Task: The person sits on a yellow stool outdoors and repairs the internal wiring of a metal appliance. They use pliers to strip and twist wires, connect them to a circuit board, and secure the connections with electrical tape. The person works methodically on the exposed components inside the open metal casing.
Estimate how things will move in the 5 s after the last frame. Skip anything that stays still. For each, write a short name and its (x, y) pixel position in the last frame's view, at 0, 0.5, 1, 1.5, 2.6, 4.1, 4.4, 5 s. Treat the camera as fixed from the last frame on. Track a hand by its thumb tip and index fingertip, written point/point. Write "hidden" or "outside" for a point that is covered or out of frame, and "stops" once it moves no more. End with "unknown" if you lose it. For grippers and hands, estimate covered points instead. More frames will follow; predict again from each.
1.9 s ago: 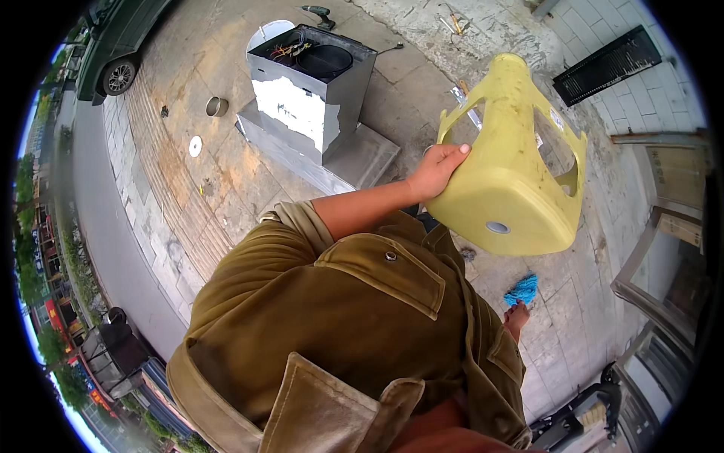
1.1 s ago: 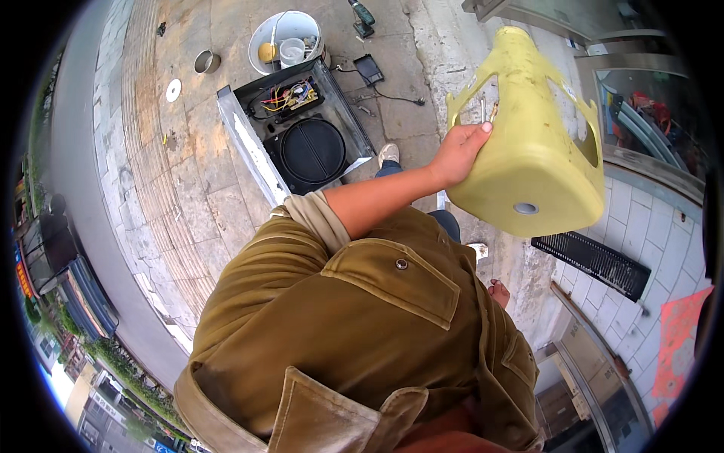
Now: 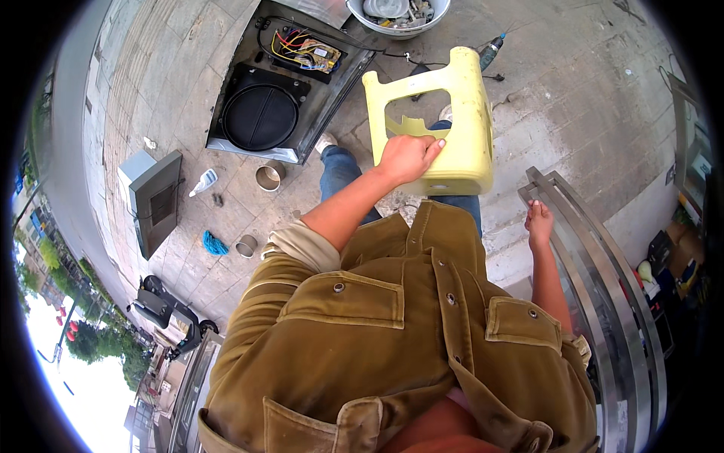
yellow plastic stool: (436, 130) (395, 135) (382, 155) (377, 140) stops
left hand: (443, 144)/(430, 153) (405, 136)/(399, 145) (384, 140)/(380, 150) (377, 130)/(373, 136) (292, 134)/(298, 123) (279, 149)/(283, 130) (316, 135)/(323, 123) (350, 129)/(351, 118)
right hand: (536, 200)/(529, 204) (483, 116)/(476, 119) (478, 79)/(471, 80) (454, 37)/(447, 36) (374, 47)/(371, 44) (394, 51)/(392, 54) (410, 46)/(405, 49) (393, 101)/(395, 103)

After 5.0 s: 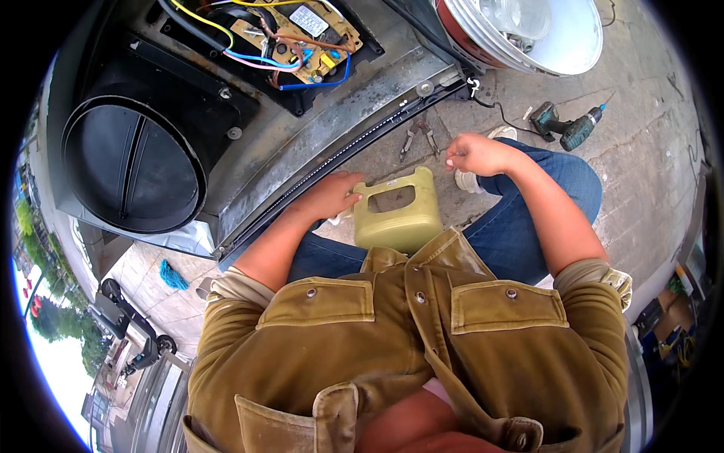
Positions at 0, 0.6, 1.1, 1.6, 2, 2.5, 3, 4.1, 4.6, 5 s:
small translucent wire crimp cap: hidden hidden (435, 175) (347, 206) (473, 105) hidden hidden hidden hidden (395, 8)
left hand: (361, 197)/(365, 176) (369, 187)/(370, 168) (392, 232)/(394, 216) (371, 211)/(373, 189) (384, 231)/(390, 209) (372, 194)/(374, 177) (376, 194)/(377, 176) (321, 9)/outside (351, 9)/outside (357, 34)/(361, 22)
right hand: (450, 165)/(450, 169) (425, 155)/(426, 160) (414, 154)/(408, 148) (285, 176)/(292, 185) (465, 91)/(457, 90) (444, 80)/(441, 81) (450, 77)/(446, 80) (464, 62)/(442, 47) outside (405, 6)/outside

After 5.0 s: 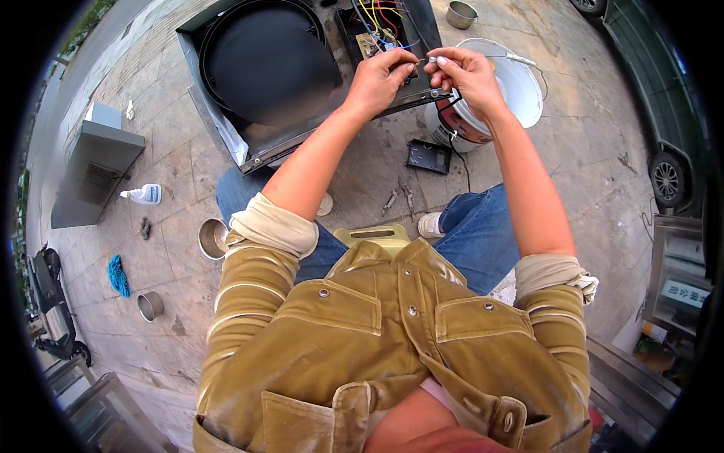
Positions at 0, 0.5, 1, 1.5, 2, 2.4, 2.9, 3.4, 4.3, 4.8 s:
small translucent wire crimp cap: (432, 60) (444, 58) hidden hidden hidden hidden hidden hidden (431, 63) (452, 60)
right hand: (437, 59)/(427, 56) (453, 51)/(443, 52) (420, 64)/(428, 69) (433, 63)/(427, 79) (433, 64)/(440, 72) (435, 61)/(436, 68) (434, 61)/(438, 65) (429, 61)/(439, 74) (428, 61)/(432, 75) (457, 58)/(447, 49)

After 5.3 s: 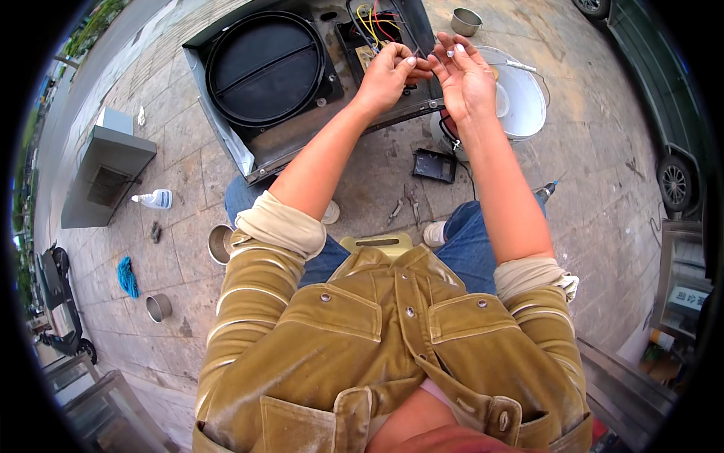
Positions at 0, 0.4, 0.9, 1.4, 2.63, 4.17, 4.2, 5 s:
metal locking pliers: (405, 205) (405, 205) (405, 205) (405, 205) (404, 204) (428, 101) stops
small translucent wire crimp cap: (450, 53) (430, 52) (419, 63) (391, 67) (372, 80) (417, 81) stops
left hand: (412, 57)/(413, 58) (416, 63)/(414, 62) (414, 67)/(413, 63) (385, 71)/(387, 63) (375, 84)/(368, 74) (407, 83)/(410, 77) stops
right hand: (457, 45)/(455, 38) (437, 44)/(432, 38) (424, 49)/(417, 44) (549, 111)/(550, 100) (387, 216)/(416, 218) (424, 108)/(413, 107) (422, 107)/(412, 106) (416, 110)/(416, 109)

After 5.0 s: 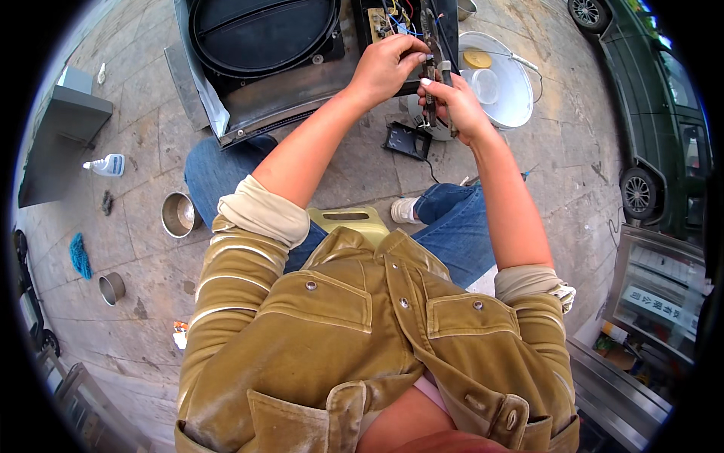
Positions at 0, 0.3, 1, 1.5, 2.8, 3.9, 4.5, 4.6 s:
metal locking pliers: (436, 77) (435, 78) (435, 75) (433, 75) (320, 87) (366, 86) stops
left hand: (423, 57)/(424, 50) (424, 57)/(424, 50) (420, 54)/(421, 45) (420, 58)/(422, 51) (367, 8)/(374, 1) (365, 26)/(365, 22) outside outside
right hand: (423, 84)/(420, 82) (423, 82)/(421, 82) (420, 82)/(420, 84) (416, 86)/(418, 86) (328, 118)/(339, 85) (404, 54)/(405, 43) (409, 55)/(410, 45) (412, 49)/(412, 38)

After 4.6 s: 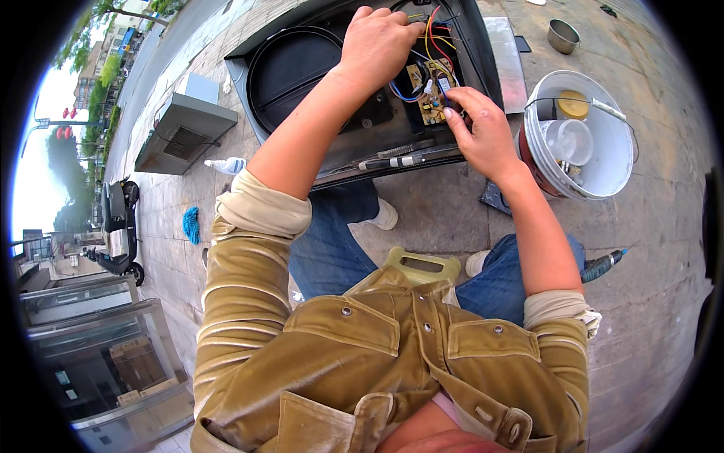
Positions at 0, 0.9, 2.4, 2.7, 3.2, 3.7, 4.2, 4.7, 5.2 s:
multicolored wire bundle with red sleeve: (416, 19) (395, 16) (381, 176) (386, 174) (386, 174) (388, 162) (386, 164) (380, 127) (390, 141)
left hand: (419, 38)/(425, 28) (394, 21)/(388, 15) (382, 205)/(387, 202) (384, 217)/(387, 211) (394, 237)/(399, 229) (393, 242)/(404, 217) (391, 250)/(393, 229) (424, 195)/(426, 179) (431, 194)/(430, 184)
right hand: (448, 111)/(449, 97) (442, 104)/(443, 74) (558, 143)/(554, 128) (604, 147)/(604, 138) (584, 135)/(584, 125) (547, 132)/(544, 117) (439, 229)/(433, 193) (447, 217)/(444, 196) (451, 196)/(450, 187)

